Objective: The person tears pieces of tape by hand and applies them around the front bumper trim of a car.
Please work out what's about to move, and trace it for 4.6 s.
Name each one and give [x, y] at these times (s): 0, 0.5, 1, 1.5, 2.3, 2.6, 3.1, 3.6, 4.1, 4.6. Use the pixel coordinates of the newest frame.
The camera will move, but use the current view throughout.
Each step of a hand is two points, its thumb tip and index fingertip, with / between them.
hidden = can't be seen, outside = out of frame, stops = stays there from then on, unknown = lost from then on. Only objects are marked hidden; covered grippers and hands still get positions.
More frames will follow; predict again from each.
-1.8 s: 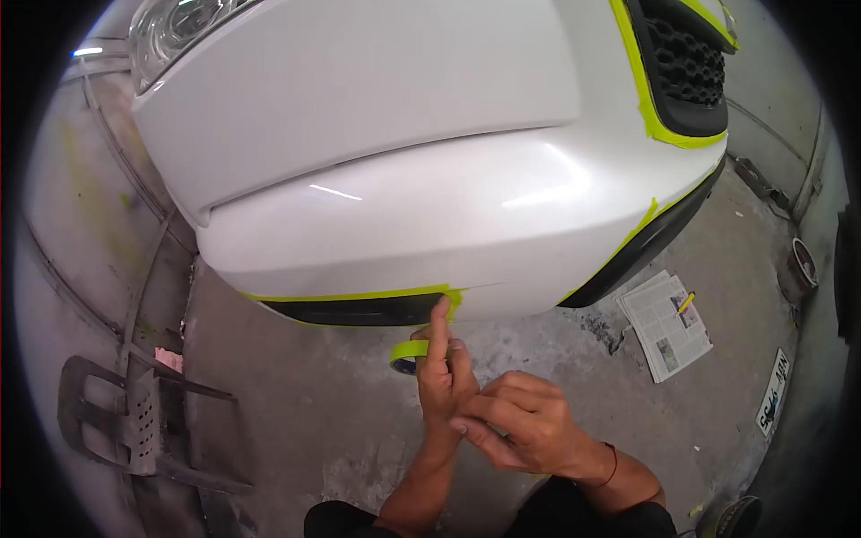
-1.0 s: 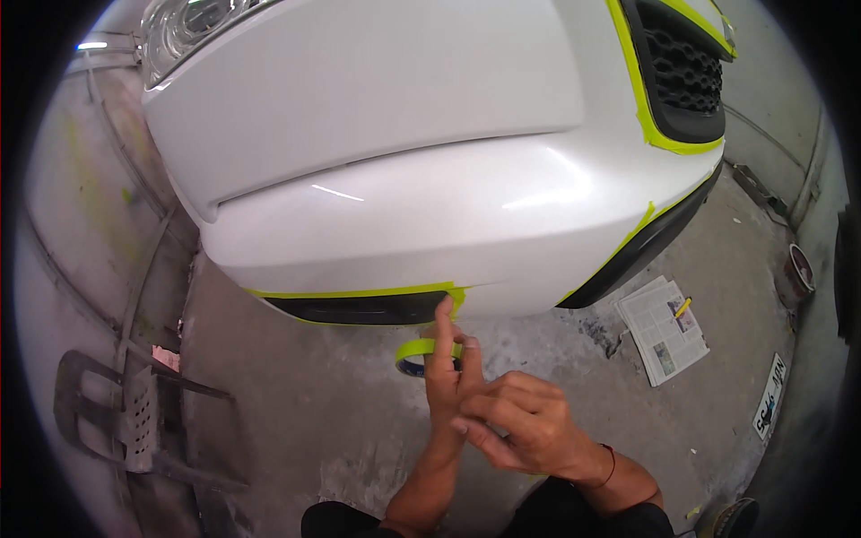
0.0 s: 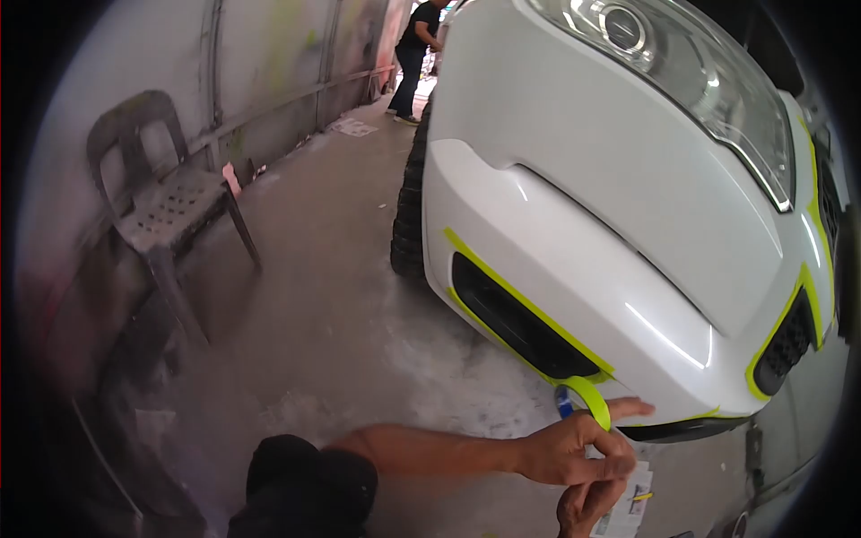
roll of lime-green masking tape: [583, 403] [514, 390] [445, 326] [450, 340] [441, 331] [434, 324] [440, 309] [433, 315] stops
strip of lime-green tape: hidden hidden hidden hidden hidden [423, 283] [440, 267] stops
left hand: [623, 464]/[621, 472] [473, 420]/[477, 424] [430, 343]/[438, 300] [427, 345]/[429, 329] [431, 339]/[435, 324] [418, 282]/[417, 275] [436, 253]/[435, 245] stops
right hand: [580, 468]/[605, 443] [507, 418]/[508, 405] [442, 361]/[441, 346] [436, 366]/[442, 352] [437, 346]/[443, 342] [421, 333]/[436, 323] [434, 306]/[442, 297] [447, 298]/[438, 310] stops

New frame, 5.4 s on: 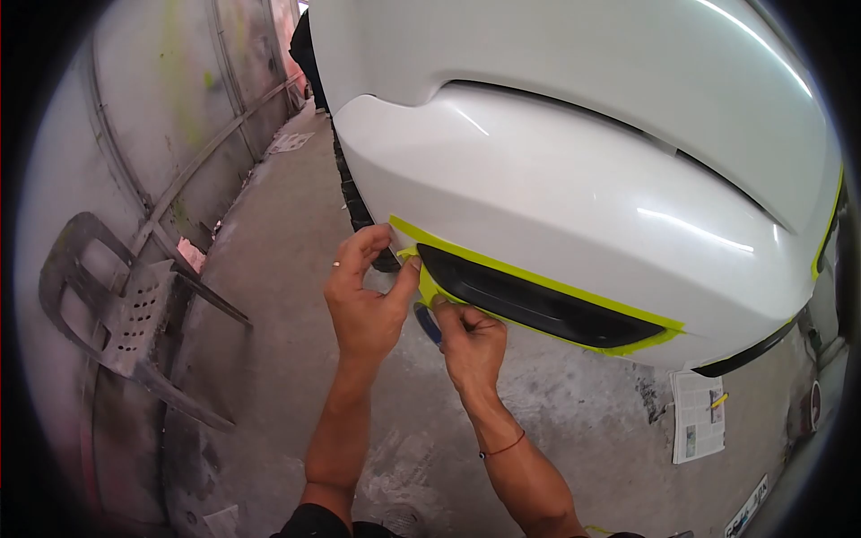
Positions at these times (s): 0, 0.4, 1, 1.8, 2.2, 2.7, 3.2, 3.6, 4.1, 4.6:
roll of lime-green masking tape: [430, 323] [436, 320] [439, 341] [434, 354] [432, 354] [434, 354] [430, 350] [434, 345] stops
left hand: [409, 263]/[381, 226] [408, 259]/[382, 228] [410, 257]/[390, 232] [408, 259]/[388, 232] [422, 275]/[390, 230] [422, 276]/[387, 228] [420, 278]/[384, 228] [419, 281]/[385, 230] [431, 285]/[387, 228] [433, 290]/[382, 229]
right hand: [440, 299]/[435, 314] [436, 310]/[437, 321] [453, 347]/[438, 300] [445, 337]/[430, 291] [443, 336]/[435, 290] [448, 340]/[433, 288] [446, 344]/[436, 296] [449, 347]/[438, 299] [447, 343]/[440, 296] [450, 337]/[446, 299]

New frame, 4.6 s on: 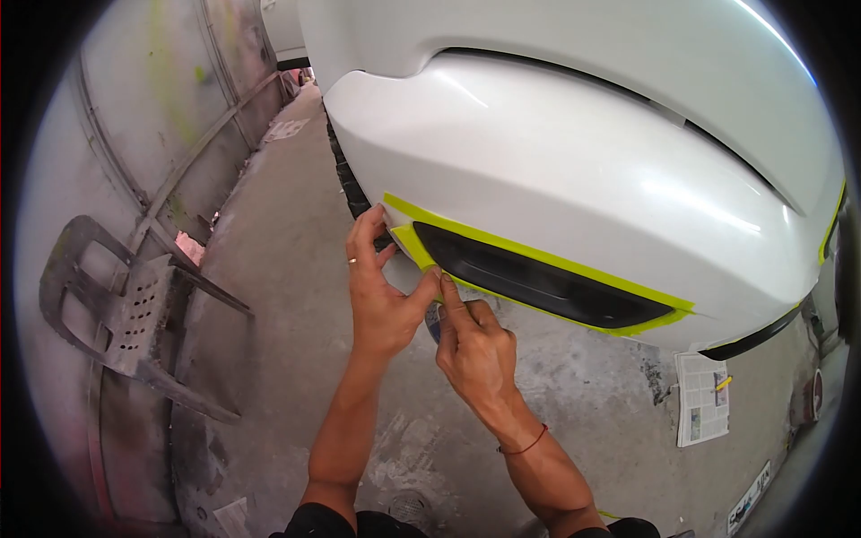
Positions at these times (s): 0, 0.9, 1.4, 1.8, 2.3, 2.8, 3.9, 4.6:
roll of lime-green masking tape: [436, 323] [465, 415] [478, 402] [496, 355] [488, 349] [494, 351] [466, 379] [490, 379]
small piece of lime-green tape: hidden hidden hidden hidden hidden hidden [417, 304] [432, 273]
left hand: [432, 271]/[378, 209] [426, 237]/[380, 217] [409, 253]/[368, 241] [423, 270]/[393, 258] [466, 352]/[467, 340] [485, 357]/[487, 355] [411, 298]/[415, 293] [430, 274]/[403, 248]
right hand: [451, 319]/[447, 279] [453, 407]/[448, 375] [466, 395]/[467, 365] [494, 374]/[494, 366] [490, 377]/[504, 331] [496, 359]/[501, 354] [462, 354]/[465, 329] [483, 364]/[486, 350]

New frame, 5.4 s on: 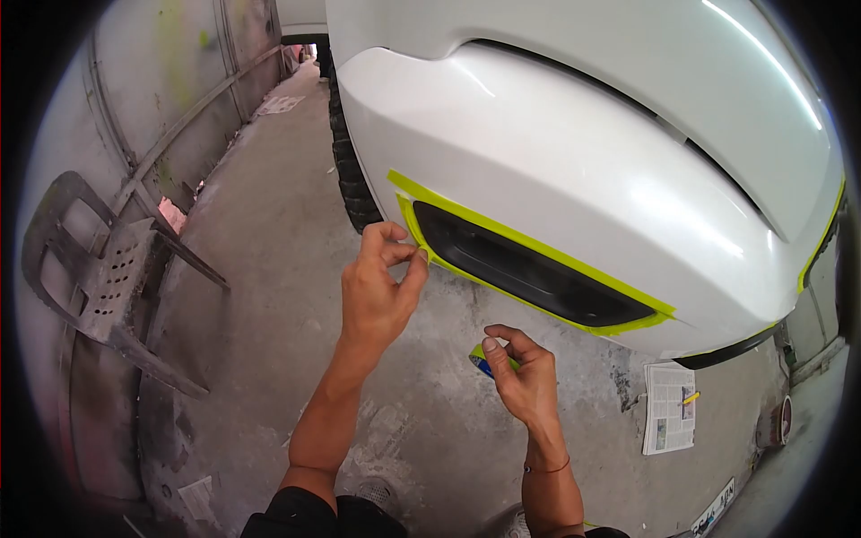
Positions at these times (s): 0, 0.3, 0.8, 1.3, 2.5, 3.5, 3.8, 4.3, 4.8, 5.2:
roll of lime-green masking tape: [487, 359] [489, 358] [489, 358] [486, 358] [476, 384] [514, 406] [539, 407] [561, 400] [557, 413] [536, 410]
left hand: [419, 254]/[403, 236] [420, 254]/[404, 237] [420, 252]/[404, 234] [422, 254]/[402, 233] [426, 243]/[379, 224] [420, 197]/[396, 200] [413, 240]/[403, 239] [543, 426]/[547, 387] [531, 392]/[528, 384] [531, 421]/[543, 392]
right hand: [485, 343]/[487, 332] [487, 342]/[489, 332] [487, 342]/[490, 332] [486, 342]/[489, 332] [479, 360]/[481, 347] [504, 431]/[507, 374] [531, 429]/[551, 374] [538, 439]/[569, 384] [537, 432]/[550, 386] [547, 427]/[548, 394]

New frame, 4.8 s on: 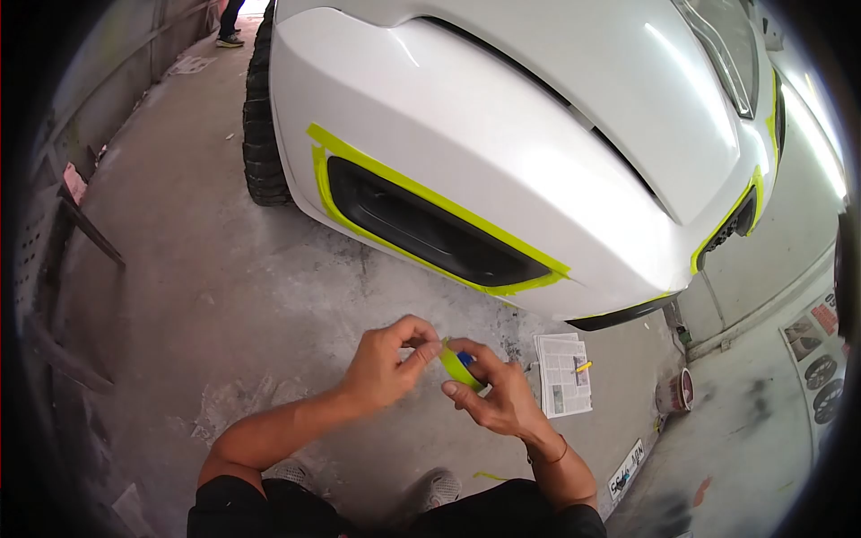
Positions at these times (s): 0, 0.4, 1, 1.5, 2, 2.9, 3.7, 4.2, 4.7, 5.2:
roll of lime-green masking tape: [463, 367] [442, 366] [458, 355] [492, 252] [639, 126] [456, 177] [469, 219] [432, 218] [657, 267] [651, 285]
small piece of lime-green tape: hidden hidden hidden [399, 311] [258, 164] [351, 278] [359, 290] [343, 260] [310, 162] [325, 162]
left hand: [436, 348]/[432, 341] [439, 378]/[446, 350] [424, 353]/[430, 344] [358, 325]/[354, 313] [257, 188]/[263, 167] [325, 291]/[339, 267] [326, 277]/[314, 236] [338, 272]/[335, 253] [304, 178]/[303, 168] [314, 175]/[310, 167]
right hand: [446, 387]/[453, 343] [455, 382]/[453, 349] [448, 380]/[444, 351] [448, 312]/[438, 301] [658, 162]/[659, 133] [342, 301]/[344, 220] [419, 292]/[387, 275] [380, 285]/[364, 244] [598, 224]/[629, 208] [594, 228]/[632, 216]

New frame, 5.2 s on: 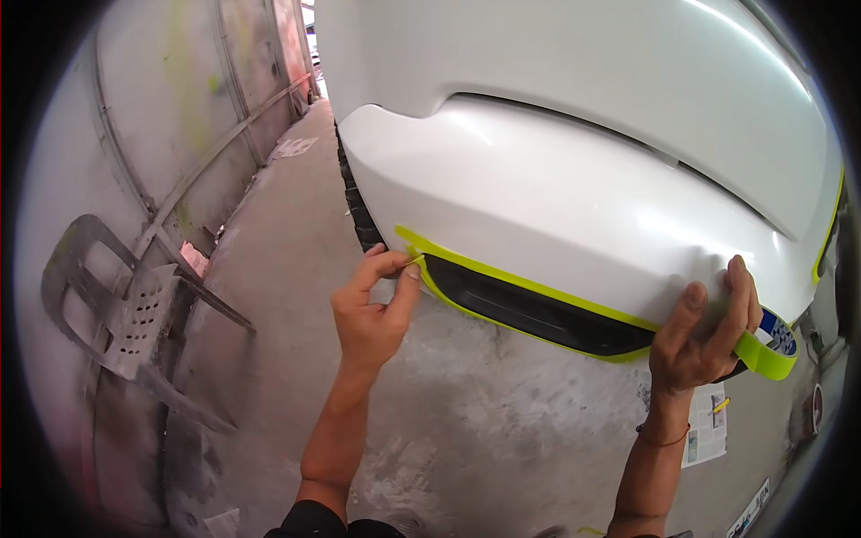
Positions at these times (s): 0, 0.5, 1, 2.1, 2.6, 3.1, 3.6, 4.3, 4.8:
left hand: [410, 269]/[405, 261] [407, 263]/[403, 258] [409, 262]/[406, 260] [408, 264]/[367, 232] [414, 261]/[370, 223] [412, 265]/[385, 210] [413, 256]/[395, 210] [406, 241]/[365, 203] [409, 261]/[363, 230]
right hand: [700, 283]/[739, 258] [698, 292]/[742, 267] [694, 288]/[742, 268] [698, 293]/[746, 274] [699, 292]/[745, 274] [699, 294]/[742, 276] [708, 298]/[747, 281] [703, 296]/[743, 278] [698, 292]/[742, 278]

